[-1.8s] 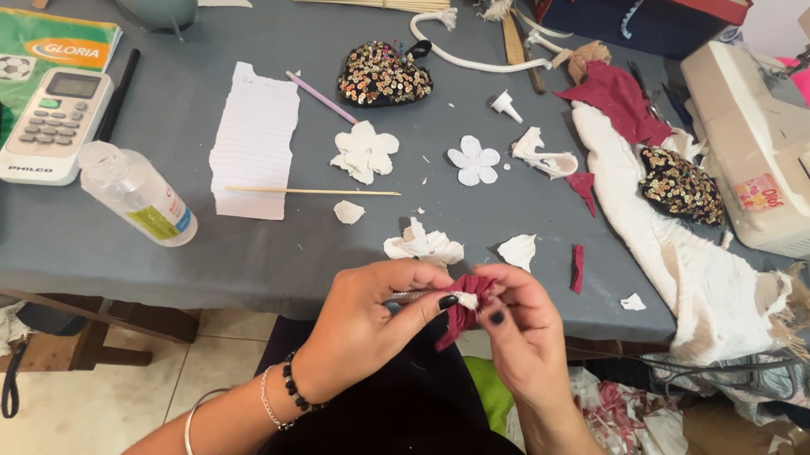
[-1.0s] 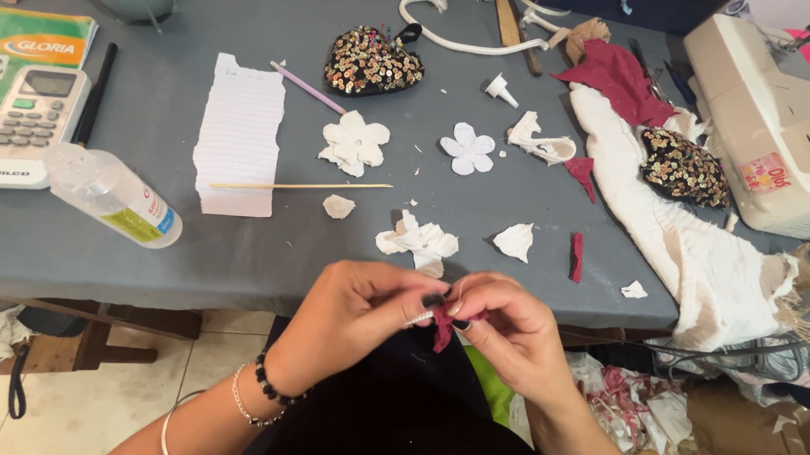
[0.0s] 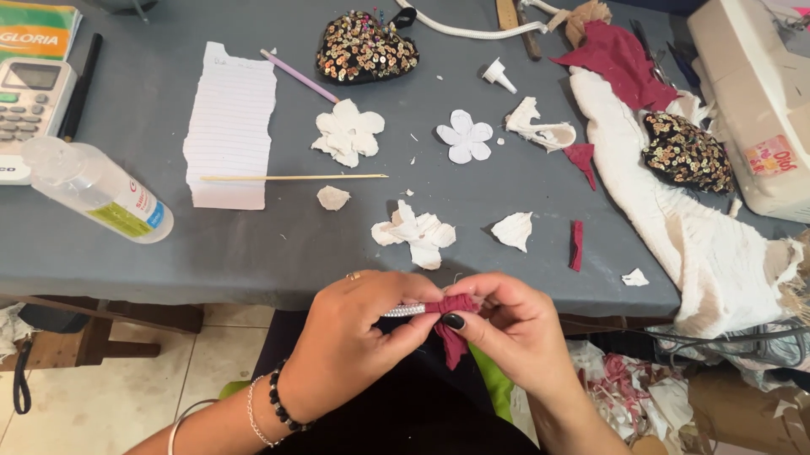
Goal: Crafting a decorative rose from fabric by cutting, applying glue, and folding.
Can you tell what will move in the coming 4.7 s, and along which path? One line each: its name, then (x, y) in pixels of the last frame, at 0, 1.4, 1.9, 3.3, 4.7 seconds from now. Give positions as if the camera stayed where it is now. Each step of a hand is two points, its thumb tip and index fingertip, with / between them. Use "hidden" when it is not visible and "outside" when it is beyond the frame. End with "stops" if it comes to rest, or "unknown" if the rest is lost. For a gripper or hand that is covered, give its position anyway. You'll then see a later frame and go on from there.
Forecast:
red fabric rose on white stem: (452, 316) (441, 327) (432, 337) (443, 327) (429, 329)
left hand: (436, 311)/(433, 301) (425, 315)/(416, 315) (433, 322)/(427, 303) (411, 315)/(418, 303) (414, 322)/(405, 317)
right hand: (455, 319)/(449, 294) (453, 329)/(457, 299) (447, 350)/(439, 310) (456, 317)/(445, 310) (435, 338)/(426, 311)

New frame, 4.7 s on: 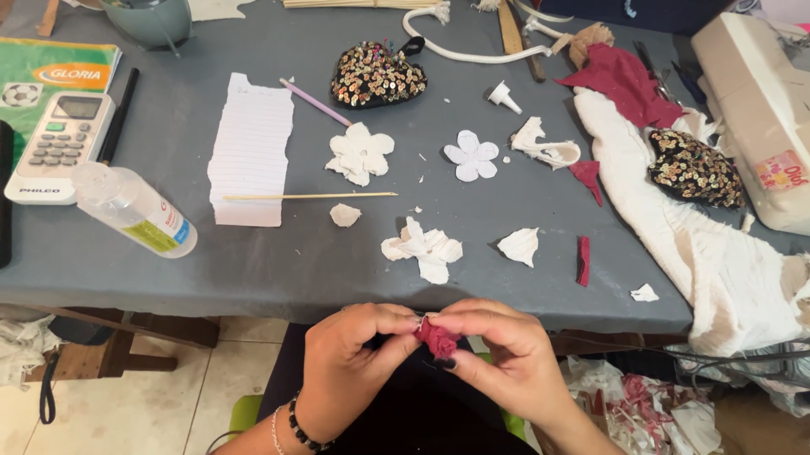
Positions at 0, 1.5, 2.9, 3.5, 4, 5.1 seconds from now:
red fabric rose on white stem: (438, 339) (450, 331) (437, 335) (449, 336) (419, 351) (271, 238)
wooden skewer: (311, 196) (311, 196) (311, 196) (311, 196) (311, 196) (281, 145)
left hand: (424, 332)/(415, 327) (427, 352)/(421, 340) (422, 345)/(423, 334) (425, 357)/(429, 327) (397, 364)/(407, 345) (238, 262)/(259, 257)
right hand: (444, 348)/(435, 321) (443, 348)/(471, 326) (449, 346)/(480, 334) (451, 351)/(488, 327) (451, 358)/(461, 332) (311, 151)/(308, 149)

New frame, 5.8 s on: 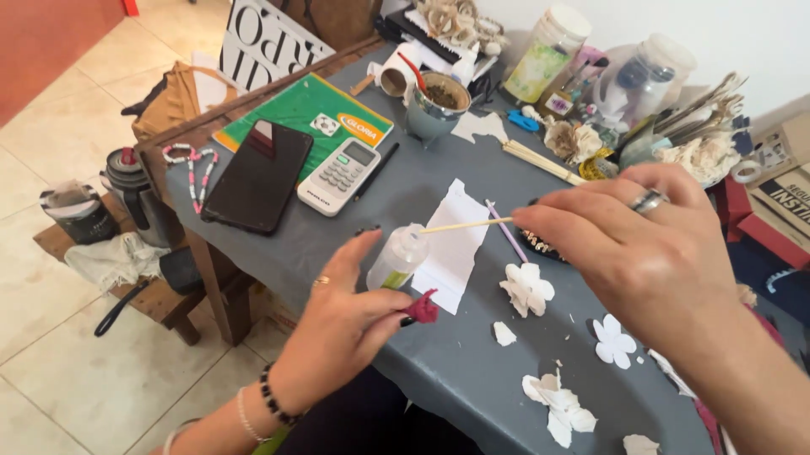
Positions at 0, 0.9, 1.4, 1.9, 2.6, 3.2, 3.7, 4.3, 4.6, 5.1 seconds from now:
red fabric rose on white stem: (423, 308) (457, 382) (503, 427) (517, 451) (516, 437) (451, 366) (427, 336) (411, 301) (397, 310) (424, 350)
wooden skewer: (494, 221) (598, 380) (638, 438) outside (619, 440) (606, 404) (583, 339) (493, 238) (479, 228) (541, 247)
clear plastic glue bottle: (397, 262) (478, 343) (537, 395) (564, 438) (552, 419) (470, 332) (430, 293) (393, 256) stops
left hand: (400, 315)/(409, 306) (435, 343)/(445, 358) (490, 383)/(492, 397) (510, 411)/(503, 418) (501, 405)/(501, 414) (435, 357)/(447, 358) (409, 332)/(414, 338) (393, 308)/(407, 303) (376, 319)/(388, 313) (409, 367)/(427, 369)
right hand: (561, 199)/(527, 215) outside/(641, 395) outside/(660, 444) outside outside/(618, 442) (689, 454)/(663, 417) (671, 398)/(647, 367) (528, 280)/(506, 295) (518, 271)/(500, 263) (573, 311)/(549, 298)

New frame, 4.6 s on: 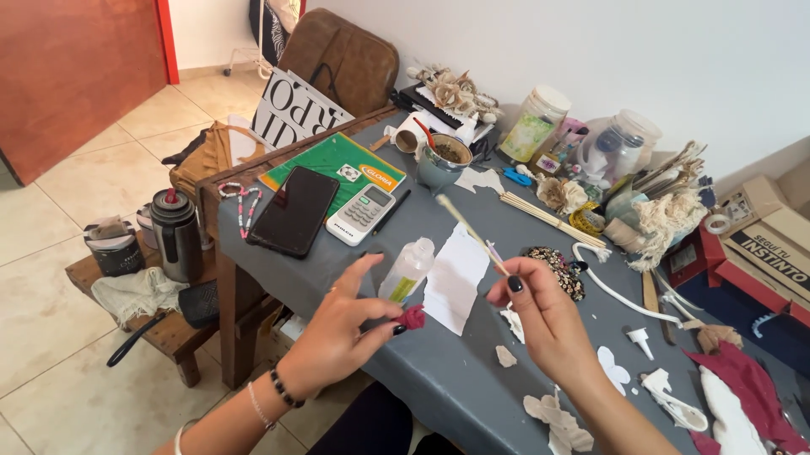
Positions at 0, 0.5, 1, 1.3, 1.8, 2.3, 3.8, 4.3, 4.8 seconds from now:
red fabric rose on white stem: (411, 318) (436, 347) (466, 350) (468, 355) (470, 368) (465, 382) (462, 370) (465, 345) (440, 349)
wooden skewer: (481, 244) (529, 256) (493, 397) (490, 394) (506, 405) (509, 411) (513, 419) (478, 397) (503, 390)
left hand: (393, 326)/(403, 321) (423, 360)/(438, 364) (453, 371)/(472, 356) (458, 377)/(473, 364) (464, 383)/(482, 378) (453, 395)/(448, 400) (447, 381)/(453, 383) (458, 363)/(466, 362) (430, 368)/(432, 366)
right hand: (513, 282)/(498, 278) (558, 312)/(539, 303) (521, 446)/(496, 437) (525, 437)/(505, 428) (542, 447)/(528, 431) (556, 446)/(548, 431) (560, 452)/(559, 444) (502, 444)/(487, 431) (529, 442)/(514, 430)

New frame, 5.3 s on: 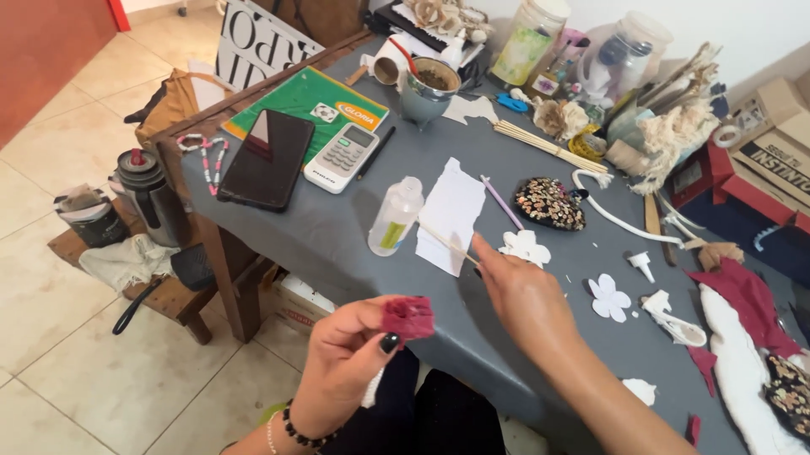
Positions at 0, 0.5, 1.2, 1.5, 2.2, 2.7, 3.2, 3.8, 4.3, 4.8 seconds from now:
red fabric rose on white stem: (406, 320) (456, 339) (525, 367) (530, 370) (527, 384) (538, 393) (525, 398) (527, 424) (520, 413) (513, 387)
left hand: (397, 336)/(417, 324) (439, 355)/(448, 343) (512, 377)/(519, 365) (516, 373)/(522, 360) (507, 385)/(520, 368) (513, 407)/(518, 353) (518, 410)/(533, 388) (516, 423)/(524, 414) (518, 418)/(522, 407) (513, 399)/(521, 380)
right hand: (485, 272)/(476, 240) (487, 327)/(457, 324) (545, 384)/(536, 367) (538, 398)/(535, 372) (520, 413)/(544, 376) (537, 407)/(550, 377) (533, 416)/(554, 399) (527, 421)/(519, 385) (528, 424)/(530, 396) (498, 423)/(499, 421)

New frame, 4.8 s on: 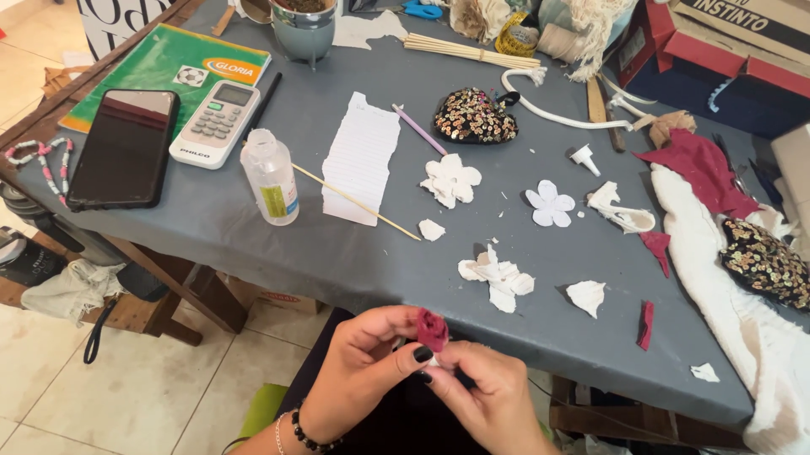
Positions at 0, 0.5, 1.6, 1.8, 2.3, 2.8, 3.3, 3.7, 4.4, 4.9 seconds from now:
red fabric rose on white stem: (432, 332) (429, 330) (437, 373) (431, 365) (432, 351) (442, 397) (438, 386) (441, 388) (447, 381) (447, 375)
left hand: (423, 348)/(435, 324) (424, 343)/(433, 324) (443, 388)/(451, 368) (440, 384)/(452, 364) (436, 369)/(449, 356) (430, 411)/(432, 404) (432, 385)/(450, 375) (432, 388)/(441, 389) (430, 375)/(438, 367) (435, 373)/(442, 368)
right hand: (427, 370)/(429, 367) (443, 365)/(433, 345) (455, 375)/(453, 384) (448, 376)/(423, 378) (441, 372)/(429, 363) (439, 387)/(438, 358) (440, 379)/(447, 377) (448, 426)/(462, 353) (427, 411)/(454, 346) (435, 388)/(450, 367)

